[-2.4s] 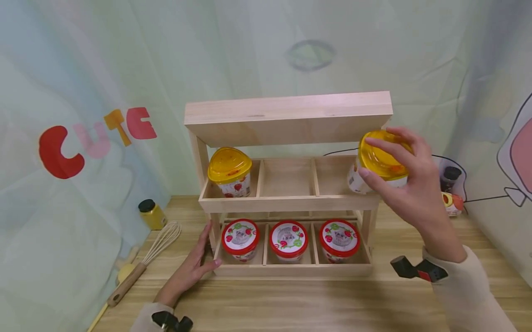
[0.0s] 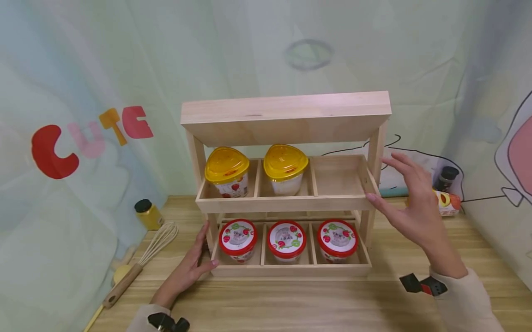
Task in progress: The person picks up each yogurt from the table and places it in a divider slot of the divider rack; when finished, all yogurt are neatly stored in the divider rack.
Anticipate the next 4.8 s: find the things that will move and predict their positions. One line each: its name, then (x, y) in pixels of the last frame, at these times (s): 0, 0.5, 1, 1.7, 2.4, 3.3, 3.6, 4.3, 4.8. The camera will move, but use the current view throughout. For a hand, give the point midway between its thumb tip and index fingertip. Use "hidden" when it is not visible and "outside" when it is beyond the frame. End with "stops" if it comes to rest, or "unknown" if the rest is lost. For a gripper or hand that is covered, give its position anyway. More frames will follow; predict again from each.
yogurt cup with yellow lid: (439, 203) (439, 203) (432, 203) (433, 200) (433, 195) (418, 196) (418, 194) (424, 180) (419, 170)
right hand: (362, 180) (386, 195) (402, 202) (403, 202) (411, 197) (402, 191) (403, 189) (409, 176) (406, 168)

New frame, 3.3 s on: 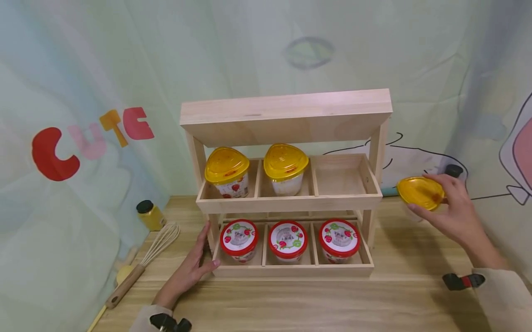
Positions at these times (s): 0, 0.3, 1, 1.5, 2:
yogurt cup with yellow lid: (420, 196) (419, 194) (425, 180) (418, 170) (376, 166)
right hand: (405, 190) (405, 188) (411, 175) (408, 168) (369, 165)

